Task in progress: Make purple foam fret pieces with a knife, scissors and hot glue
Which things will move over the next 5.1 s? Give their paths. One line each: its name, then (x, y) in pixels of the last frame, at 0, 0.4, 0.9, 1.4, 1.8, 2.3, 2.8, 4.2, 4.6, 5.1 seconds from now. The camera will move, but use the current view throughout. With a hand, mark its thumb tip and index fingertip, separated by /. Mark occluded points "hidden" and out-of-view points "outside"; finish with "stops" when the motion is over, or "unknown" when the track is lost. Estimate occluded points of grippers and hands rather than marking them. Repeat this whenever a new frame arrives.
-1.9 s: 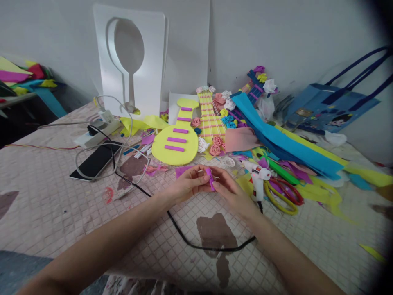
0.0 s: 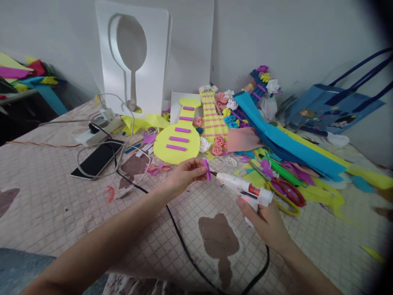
small purple foam fret piece: (207, 170) (207, 171) (208, 171) (208, 171) (206, 169) (208, 170) (211, 174) (209, 172) (208, 172) (212, 177)
white hot glue gun: (247, 191) (246, 188) (245, 188) (245, 188) (247, 196) (262, 173) stops
right hand: (239, 201)/(246, 213) (237, 198)/(242, 206) (237, 197)/(240, 203) (237, 196)/(237, 197) (240, 206)/(243, 211) (252, 178)/(256, 179) (281, 193)/(281, 183) (217, 202)/(217, 175) (241, 184)/(239, 184) (218, 173)/(219, 159)

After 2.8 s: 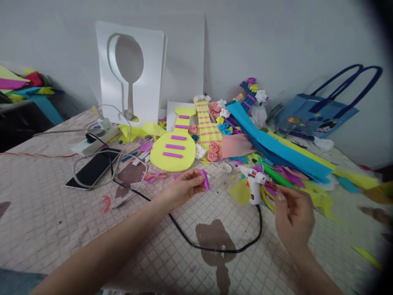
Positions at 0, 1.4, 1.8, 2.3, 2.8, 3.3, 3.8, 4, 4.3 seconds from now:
small purple foam fret piece: (206, 180) (204, 178) (203, 178) (207, 183) (210, 191) (203, 178) (209, 191) (208, 186) (205, 182)
left hand: (205, 178)/(204, 177) (203, 177)/(203, 173) (203, 177)/(202, 172) (206, 181)/(205, 178) (211, 189)/(208, 186) (204, 176)/(202, 175) (210, 189)/(207, 184) (208, 185)/(206, 181) (205, 180)/(205, 176)
right hand: (272, 196)/(272, 187) (212, 207)/(211, 181) (235, 188)/(233, 189) (213, 179)/(213, 166) (221, 174)/(214, 168) (223, 176)/(222, 190) (214, 182)/(211, 181) (211, 185)/(211, 174) (204, 196)/(207, 170)

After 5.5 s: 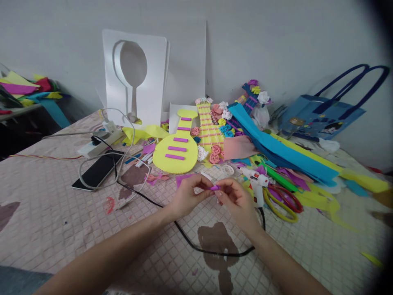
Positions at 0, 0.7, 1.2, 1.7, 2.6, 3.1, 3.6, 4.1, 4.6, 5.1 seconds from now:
small purple foam fret piece: (214, 188) (208, 177) (208, 181) (207, 184) (201, 185) (199, 182) stops
white hot glue gun: (257, 181) (257, 181) (257, 181) (257, 181) (262, 179) (250, 196) (245, 198) (241, 199) stops
left hand: (216, 192)/(213, 190) (210, 185)/(205, 182) (210, 186)/(205, 182) (210, 191)/(206, 182) (205, 189)/(202, 186) (202, 186)/(200, 182) stops
right hand: (217, 191)/(217, 189) (225, 183)/(223, 197) (223, 186)/(214, 195) (228, 194)/(222, 187) (252, 187)/(256, 190) (241, 208)/(238, 207) (238, 210)/(235, 210) (236, 209)/(235, 213) (238, 209)/(239, 214) (237, 210)/(239, 215)

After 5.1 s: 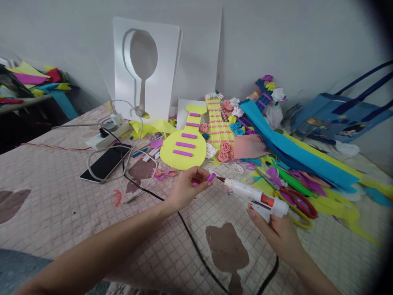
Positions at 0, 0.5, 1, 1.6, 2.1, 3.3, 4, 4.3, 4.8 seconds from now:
small purple foam fret piece: (211, 177) (214, 182) (219, 189) (218, 188) (219, 189) (219, 193) (219, 191) (218, 192) (216, 189)
white hot glue gun: (260, 200) (274, 184) (276, 191) stops
left hand: (213, 185)/(208, 180) (218, 191)/(211, 185) (225, 198)/(216, 191) (223, 196)/(215, 188) (220, 196)/(219, 188) (219, 200)/(217, 187) (219, 198)/(220, 188) (217, 198)/(221, 192) (219, 195)/(211, 180)
right hand: (250, 211)/(251, 217) (269, 190)/(269, 194) (248, 194)/(244, 191) (224, 188)/(224, 187) (226, 187)/(223, 186) (222, 188)/(221, 183) (224, 188)/(223, 185) (223, 189)/(221, 186) (225, 196)/(214, 186)

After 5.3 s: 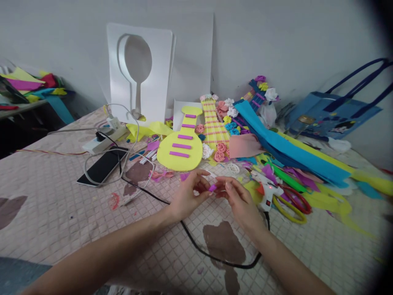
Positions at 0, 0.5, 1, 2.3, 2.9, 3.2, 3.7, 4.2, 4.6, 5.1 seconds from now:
right hand: (227, 184)/(218, 180) (219, 192)/(217, 195) (228, 183)/(213, 176) (217, 197)/(207, 185) (226, 188)/(214, 180) (225, 184)/(221, 185) (222, 193)/(212, 187) (229, 188)/(220, 185) (219, 199)/(211, 181) (220, 197)/(212, 184)

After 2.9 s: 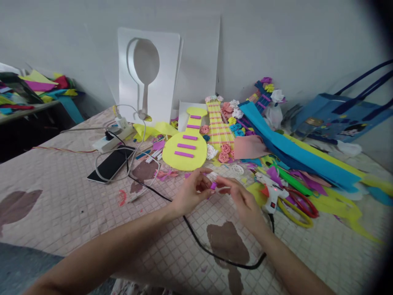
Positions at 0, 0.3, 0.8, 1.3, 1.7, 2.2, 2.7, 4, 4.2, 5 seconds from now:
small purple foam fret piece: (213, 186) (214, 187) (217, 192) (216, 190) (214, 185) (213, 187) (213, 186) (212, 185) (211, 185) (209, 180)
white hot glue gun: (273, 191) (273, 191) (273, 191) (273, 191) (273, 191) (273, 191) (273, 191) (272, 189) (278, 187) (256, 201)
left hand: (217, 193)/(212, 174) (217, 194)/(212, 175) (218, 199)/(216, 177) (218, 196)/(217, 178) (217, 191)/(211, 173) (216, 193)/(212, 174) (217, 193)/(213, 176) (216, 192)/(213, 185) (216, 192)/(212, 186) (212, 186)/(210, 179)
right hand: (230, 188)/(218, 180) (229, 184)/(225, 186) (226, 193)/(217, 187) (233, 188)/(224, 185) (223, 198)/(215, 181) (224, 196)/(216, 184) (233, 186)/(233, 195) (266, 200)/(278, 211) (276, 198)/(280, 203) (249, 216)/(245, 218)

